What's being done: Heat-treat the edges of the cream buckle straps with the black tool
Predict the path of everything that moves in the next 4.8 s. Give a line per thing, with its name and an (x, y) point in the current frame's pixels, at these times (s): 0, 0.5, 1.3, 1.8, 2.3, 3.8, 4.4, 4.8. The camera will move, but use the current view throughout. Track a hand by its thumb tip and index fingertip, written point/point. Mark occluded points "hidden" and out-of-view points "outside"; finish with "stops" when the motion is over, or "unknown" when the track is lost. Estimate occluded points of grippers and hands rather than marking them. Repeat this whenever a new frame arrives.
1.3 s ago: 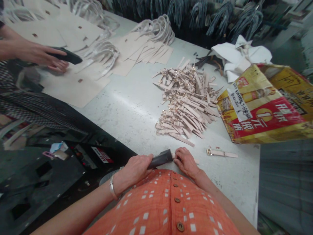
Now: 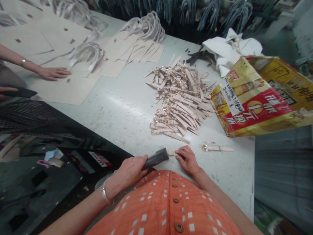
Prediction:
black heat tool with hose: (154, 159) (158, 165) (165, 167) (162, 166) (158, 161) (168, 166) (155, 160) (160, 166)
left hand: (148, 169)/(147, 166) (153, 176)/(149, 173) (159, 179)/(155, 175) (156, 178)/(151, 175) (151, 172)/(149, 168) (164, 177)/(159, 176) (148, 170)/(146, 166) (152, 176)/(150, 172)

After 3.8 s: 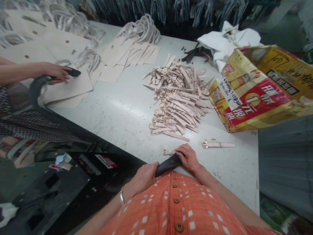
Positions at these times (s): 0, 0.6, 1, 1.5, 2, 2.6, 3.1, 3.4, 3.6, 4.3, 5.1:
black heat tool with hose: (167, 165) (155, 160) (159, 165) (162, 158) (162, 159) (160, 150) (159, 154) (155, 152) (155, 155) (152, 155) (156, 162)
left hand: (163, 175)/(159, 175) (148, 170)/(146, 166) (152, 175)/(150, 172) (150, 163)/(154, 162) (151, 163)/(154, 161) (153, 159)/(152, 156) (150, 164)/(151, 160) (147, 161)/(146, 157) (147, 164)/(147, 160) (145, 167)/(143, 164) (149, 172)/(148, 168)
right hand: (178, 153)/(175, 151) (178, 153)/(175, 151) (178, 153)/(175, 152) (178, 153)/(175, 150) (179, 153)/(178, 147) (181, 153)/(178, 146) (181, 152)/(177, 148) (178, 156)/(176, 149) (176, 156)/(175, 151) (178, 155)/(177, 156) (179, 160)/(178, 160)

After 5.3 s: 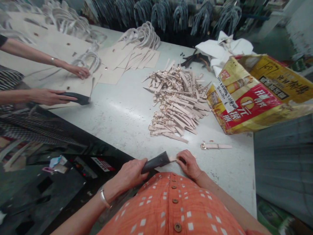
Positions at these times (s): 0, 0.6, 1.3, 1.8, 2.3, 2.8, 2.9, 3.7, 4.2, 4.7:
black heat tool with hose: (155, 163) (160, 156) (149, 156) (149, 158) (152, 159) (163, 158) (161, 159) (160, 159) (154, 154) (150, 166)
cream buckle strap: (173, 159) (173, 159) (213, 153) stops
cream buckle strap: (175, 138) (175, 138) (175, 138) (170, 137) (172, 154) (179, 156) (177, 155) (176, 154) (173, 155) (171, 160)
left hand: (147, 172)/(146, 169) (153, 166)/(152, 163) (143, 167)/(140, 164) (144, 170)/(141, 167) (146, 170)/(144, 167) (154, 170)/(155, 164) (153, 170)/(154, 165) (151, 170)/(152, 165) (147, 165)/(145, 163) (143, 177)/(142, 174)
right hand: (178, 161)/(177, 160) (178, 161)/(178, 160) (193, 146)/(191, 142) (173, 140)/(171, 136) (176, 158)/(174, 153) (178, 159)/(175, 154) (178, 159)/(175, 154) (178, 158)/(175, 153) (178, 157)/(176, 157) (177, 163)/(174, 163)

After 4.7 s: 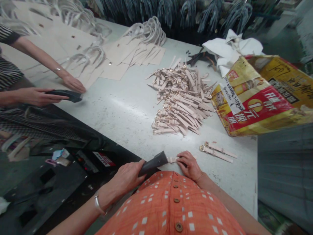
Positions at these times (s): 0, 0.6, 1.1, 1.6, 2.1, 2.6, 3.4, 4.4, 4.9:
black heat tool with hose: (153, 164) (156, 165) (157, 165) (158, 165) (158, 165) (160, 165) (170, 164) (159, 162) (160, 155)
cream buckle strap: (174, 159) (174, 160) (175, 160) (176, 159) (176, 159) (177, 159) (181, 156) stops
left hand: (145, 175)/(144, 172) (148, 175)/(148, 171) (150, 175)/(149, 172) (150, 176)/(149, 171) (151, 176)/(148, 172) (153, 176)/(150, 172) (161, 174)/(160, 173) (152, 173)/(149, 169) (150, 162)/(149, 160)
right hand: (179, 163)/(177, 162) (179, 162)/(177, 162) (177, 162)/(174, 160) (175, 160)/(174, 161) (181, 152)/(180, 153) (182, 163)/(178, 157) (184, 160)/(180, 156) (184, 160)/(180, 154) (184, 160)/(179, 154)

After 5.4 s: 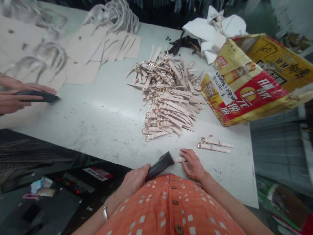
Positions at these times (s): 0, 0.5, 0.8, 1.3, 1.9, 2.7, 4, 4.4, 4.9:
black heat tool with hose: (159, 166) (167, 167) (173, 157) (167, 164) (161, 165) (165, 162) (168, 169) (164, 163) (164, 165)
cream buckle strap: (179, 159) (185, 160) (184, 160) (185, 161) (182, 160) (185, 147) (187, 152) (181, 161) (180, 163)
left hand: (153, 179)/(149, 176) (160, 179)/(157, 173) (165, 167)/(163, 162) (159, 177)/(156, 172) (156, 179)/(152, 177) (159, 178)/(156, 174) (165, 186)/(159, 184) (161, 181)/(156, 176) (161, 181)/(156, 177)
right hand: (184, 163)/(180, 156) (186, 164)/(183, 153) (187, 163)/(184, 152) (185, 165)/(181, 159) (185, 163)/(182, 157) (183, 150)/(180, 144) (181, 157)/(179, 150) (180, 160)/(177, 153) (177, 163)/(174, 160)

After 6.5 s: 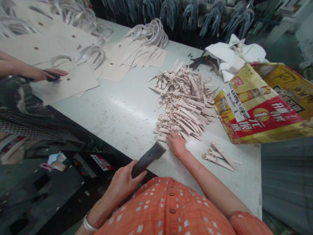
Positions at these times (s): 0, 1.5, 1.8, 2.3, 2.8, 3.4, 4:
black heat tool with hose: (148, 159) (161, 166) (163, 160) (165, 163) (161, 164) (154, 163) (155, 164)
cream buckle strap: (165, 138) (178, 160) (179, 158) (178, 157) (177, 159) (174, 162) (173, 161)
left hand: (145, 172)/(142, 168) (156, 177)/(153, 172) (152, 171)/(153, 167) (156, 174)/(156, 169) (152, 175)/(152, 170) (146, 175)/(143, 173) (146, 175)/(146, 170)
right hand: (169, 141)/(167, 140) (179, 164)/(175, 159) (180, 164)/(175, 158) (180, 163)/(176, 158) (178, 163)/(175, 158) (179, 166)/(176, 166) (176, 165)/(172, 163)

